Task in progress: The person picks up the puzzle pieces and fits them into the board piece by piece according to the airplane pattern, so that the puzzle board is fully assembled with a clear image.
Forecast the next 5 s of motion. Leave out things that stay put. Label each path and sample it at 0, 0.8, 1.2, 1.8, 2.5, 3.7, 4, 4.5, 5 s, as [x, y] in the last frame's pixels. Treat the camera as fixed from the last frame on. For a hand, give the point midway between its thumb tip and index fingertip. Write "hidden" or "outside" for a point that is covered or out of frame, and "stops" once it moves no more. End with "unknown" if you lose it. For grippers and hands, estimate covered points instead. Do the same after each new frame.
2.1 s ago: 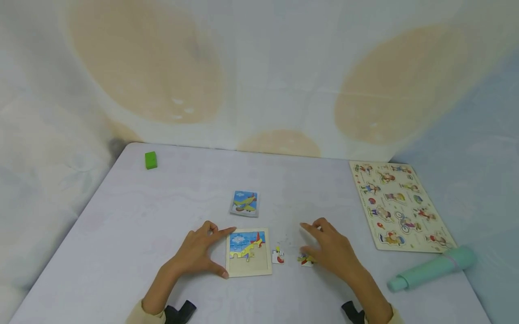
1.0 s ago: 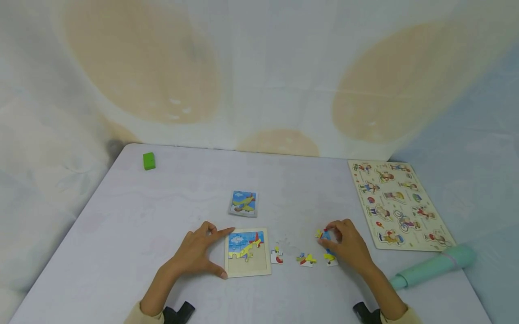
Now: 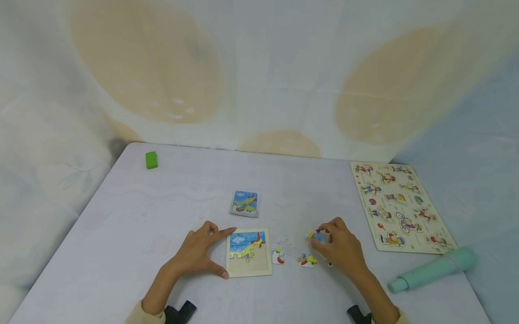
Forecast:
blue puzzle piece with red and yellow tail detail: [319, 236] [288, 243] [275, 247] [262, 249] stops
right hand: [315, 237] [287, 243] [270, 249] [261, 248] [255, 264] [274, 255] [281, 254] [280, 257] [283, 260]

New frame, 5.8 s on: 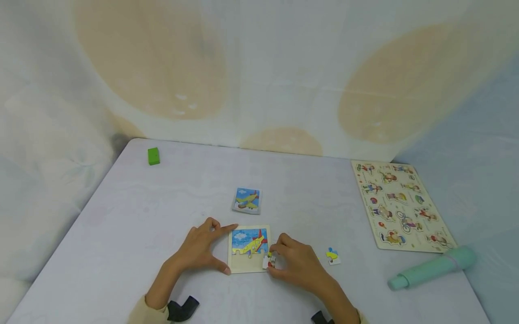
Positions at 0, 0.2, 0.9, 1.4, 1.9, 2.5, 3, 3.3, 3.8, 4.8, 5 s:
white puzzle piece with red airplane nose: [268, 261] [263, 259] [244, 261] [238, 261] stops
right hand: [271, 260] [264, 259] [245, 259] [238, 260] [238, 277] [243, 273] [283, 254] [300, 255] [310, 260] [309, 259] [305, 258]

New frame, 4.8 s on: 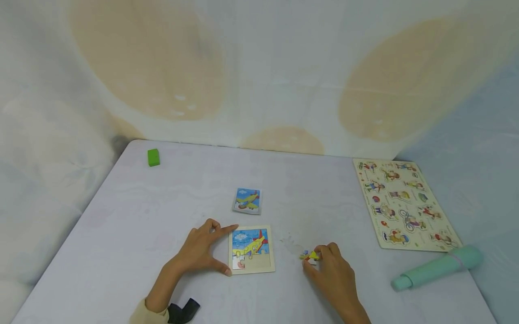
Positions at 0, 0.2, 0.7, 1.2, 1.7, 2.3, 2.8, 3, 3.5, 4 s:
yellow puzzle piece with red and blue fuselage detail: [311, 257] [307, 256] [287, 256] [269, 258] [253, 259] stops
right hand: [310, 259] [306, 259] [286, 258] [266, 259] [252, 260] [252, 263] [250, 279] [249, 279] [256, 272] [296, 261]

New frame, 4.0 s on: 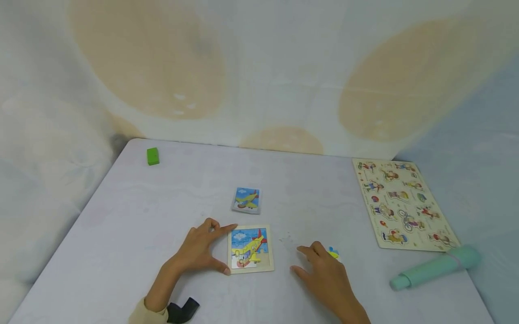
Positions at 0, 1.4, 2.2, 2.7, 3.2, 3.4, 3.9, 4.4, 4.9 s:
blue and white puzzle piece with yellow wingtip: [334, 254] [334, 257] [333, 258] [333, 260] [321, 261] [305, 263] [272, 262] [262, 259] hidden
right hand: [295, 260] [332, 258] [332, 258] [330, 261] [319, 262] [304, 265] [271, 263] [262, 258] unknown

